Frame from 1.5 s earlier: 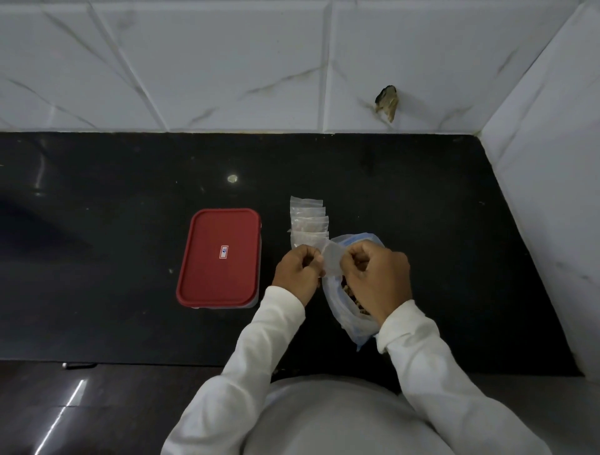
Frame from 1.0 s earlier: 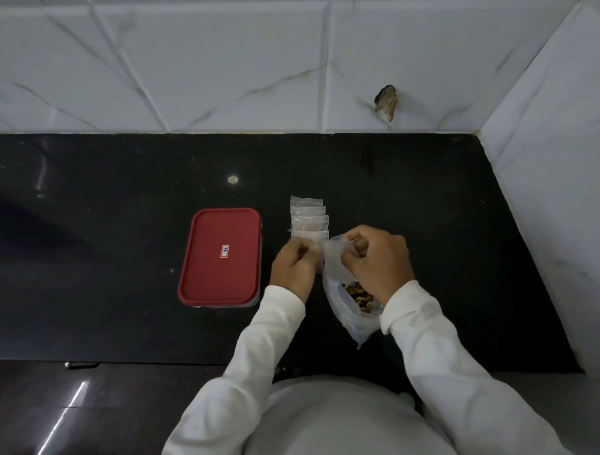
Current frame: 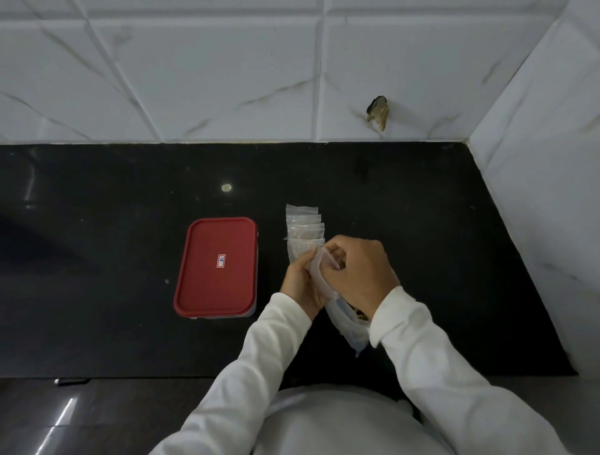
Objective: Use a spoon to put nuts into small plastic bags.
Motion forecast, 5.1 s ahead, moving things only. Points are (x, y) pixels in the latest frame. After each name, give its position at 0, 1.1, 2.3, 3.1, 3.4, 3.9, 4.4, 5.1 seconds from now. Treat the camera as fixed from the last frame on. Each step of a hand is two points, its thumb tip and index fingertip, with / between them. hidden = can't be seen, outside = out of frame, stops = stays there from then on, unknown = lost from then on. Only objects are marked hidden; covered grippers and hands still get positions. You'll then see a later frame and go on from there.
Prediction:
small clear zip bag: (322, 272) (308, 297) (330, 302) (326, 295) (327, 296) (329, 293) (331, 287) (328, 281)
white plastic spoon: hidden (356, 280) (350, 295) (362, 274) (352, 282) (348, 284) (339, 274) (353, 265)
left hand: (320, 251)/(343, 253) (315, 272)/(324, 281) (325, 279)/(331, 279) (317, 277)/(328, 282) (317, 278)/(327, 282) (320, 274)/(326, 280) (318, 264)/(333, 271) (316, 265)/(334, 269)
right hand: (318, 259)/(321, 251) (363, 292)/(361, 283) (367, 301)/(357, 297) (384, 285)/(374, 279) (372, 289)/(363, 282) (361, 289)/(353, 281) (361, 308)/(352, 284) (372, 281)/(365, 267)

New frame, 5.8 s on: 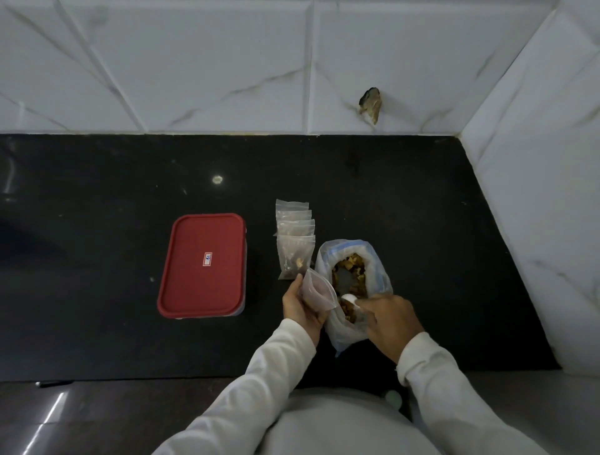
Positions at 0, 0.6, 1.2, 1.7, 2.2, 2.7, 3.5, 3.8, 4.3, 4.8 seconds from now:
white plastic spoon: (350, 300) (344, 303) (344, 294) (355, 277) (334, 282) (326, 275) (355, 296) (350, 304) (346, 310) (345, 305)
left hand: (304, 276)/(318, 280) (306, 276)/(319, 280) (302, 276)/(317, 277) (301, 271)/(314, 274) (309, 264)/(321, 269) (312, 270)/(330, 274) (304, 282)/(321, 283) (307, 282)/(321, 284) (304, 283)/(318, 285) (302, 282)/(318, 283)
right hand: (362, 308)/(353, 302) (359, 310)/(349, 305) (357, 301)/(349, 297) (376, 289)/(367, 280) (352, 289)/(343, 278) (354, 298)/(344, 282) (364, 312)/(354, 297) (365, 316)/(357, 313) (360, 312)/(350, 308) (358, 312)/(348, 306)

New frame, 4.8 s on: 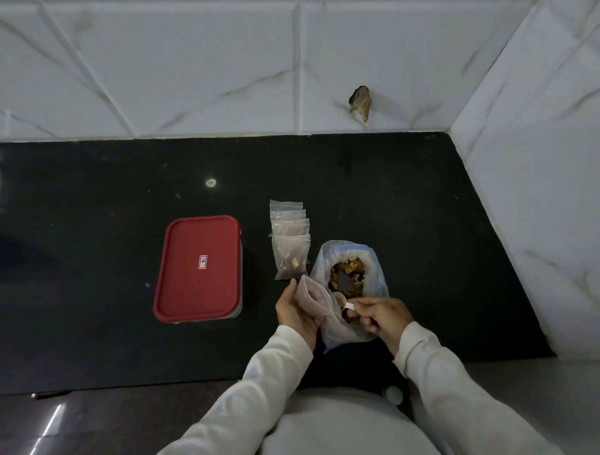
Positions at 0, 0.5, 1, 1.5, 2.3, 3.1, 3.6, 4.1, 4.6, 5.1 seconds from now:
small clear zip bag: (313, 296) (314, 293) (314, 290) (317, 287) (315, 276) (308, 276) (309, 263) (307, 270) (307, 277) (310, 276)
white plastic spoon: (342, 302) (359, 285) (334, 280) (323, 273) (345, 255) (347, 282) (341, 286) stops
left hand: (298, 281)/(314, 282) (297, 276)/(314, 277) (298, 271)/(314, 274) (304, 267)/(318, 268) (302, 262)/(316, 263) (291, 264)/(301, 265) (291, 256)/(297, 258) (302, 255)/(305, 252) (304, 255)/(305, 253) (298, 255)/(300, 253)
right hand: (355, 309)/(346, 304) (377, 294)/(367, 288) (356, 284)/(344, 277) (347, 288)/(333, 279) (362, 272)/(359, 258) (346, 281)/(348, 267) (327, 268)/(326, 258) (319, 257)/(317, 250) (314, 257)/(312, 263) (318, 256)/(315, 257)

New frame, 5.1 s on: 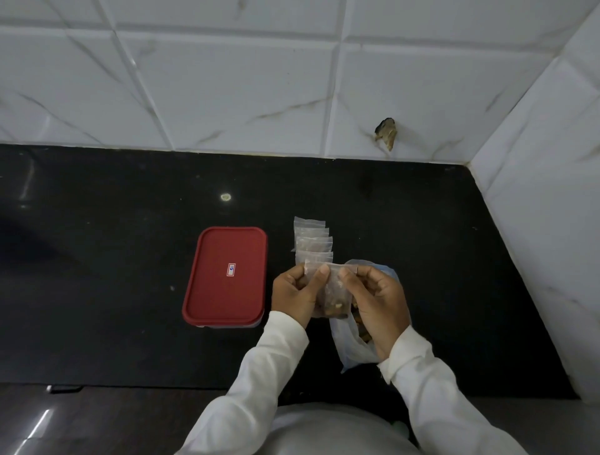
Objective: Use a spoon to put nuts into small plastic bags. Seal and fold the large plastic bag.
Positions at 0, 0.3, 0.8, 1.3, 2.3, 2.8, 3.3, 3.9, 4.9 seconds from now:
small clear zip bag: (332, 292) (329, 295) (329, 298) (328, 300) (319, 284) stops
white plastic spoon: (365, 303) (365, 303) (365, 303) (365, 303) (365, 303) (365, 303) (365, 303) (372, 304) (436, 282)
left hand: (326, 269)/(328, 268) (323, 272)/(327, 271) (311, 275)/(319, 279) (322, 275)/(323, 286) (301, 274)/(306, 270) (298, 272)/(299, 264) (327, 277)/(322, 264) (369, 312)/(366, 302) (436, 304)/(441, 292)
right hand: (345, 272)/(342, 273) (342, 272)/(341, 274) (351, 271)/(348, 274) (347, 276)/(345, 280) (334, 268)/(330, 267) (333, 270)/(331, 264) (363, 268)/(364, 261) (377, 316)/(378, 313) (438, 301)/(435, 295)

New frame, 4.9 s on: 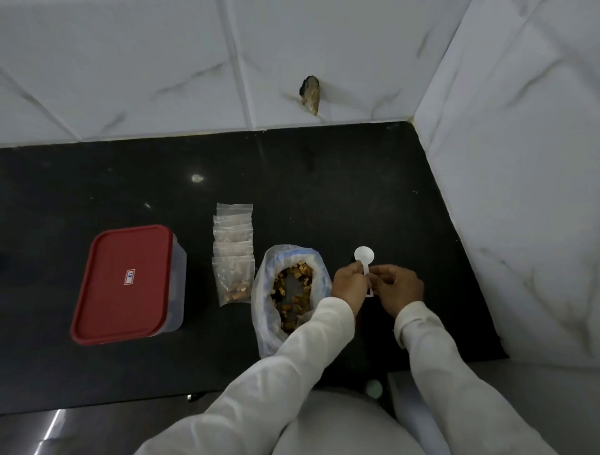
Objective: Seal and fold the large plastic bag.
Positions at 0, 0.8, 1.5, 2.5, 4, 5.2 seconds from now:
large zip bag of nuts: (292, 296) (294, 299) (299, 301) (299, 290) (305, 284) (311, 276)
left hand: (364, 282)/(373, 267) (257, 295)/(255, 287) (275, 282)/(273, 278) (292, 255)/(294, 261) (270, 255)/(276, 250) (272, 241)/(280, 233)
right hand: (370, 277)/(368, 271) (314, 292)/(325, 273) (299, 273)/(303, 268) (303, 237)/(302, 237) (343, 277)/(339, 265) (350, 273)/(356, 264)

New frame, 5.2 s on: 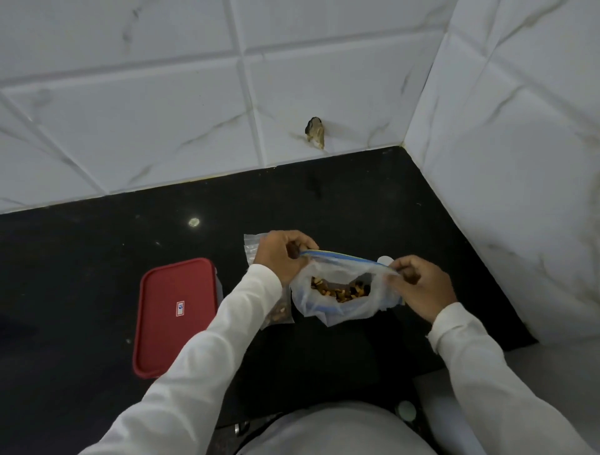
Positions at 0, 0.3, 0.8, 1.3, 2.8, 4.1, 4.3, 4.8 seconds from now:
large zip bag of nuts: (344, 289) (351, 278) (353, 279) (349, 275) (349, 266) (349, 258) (354, 260) (355, 257)
left hand: (309, 258)/(316, 249) (310, 244)/(305, 233) (306, 258)/(308, 250) (294, 236)/(300, 234) (307, 230)/(308, 228) (269, 202)/(282, 199) (280, 220)/(290, 216) (286, 205)/(288, 203)
right hand: (384, 278)/(387, 269) (396, 267)/(398, 255) (407, 266)/(403, 266) (400, 256)/(398, 269) (397, 269)/(398, 265) (424, 239)/(431, 235) (429, 236)/(437, 232) (443, 241)/(447, 230)

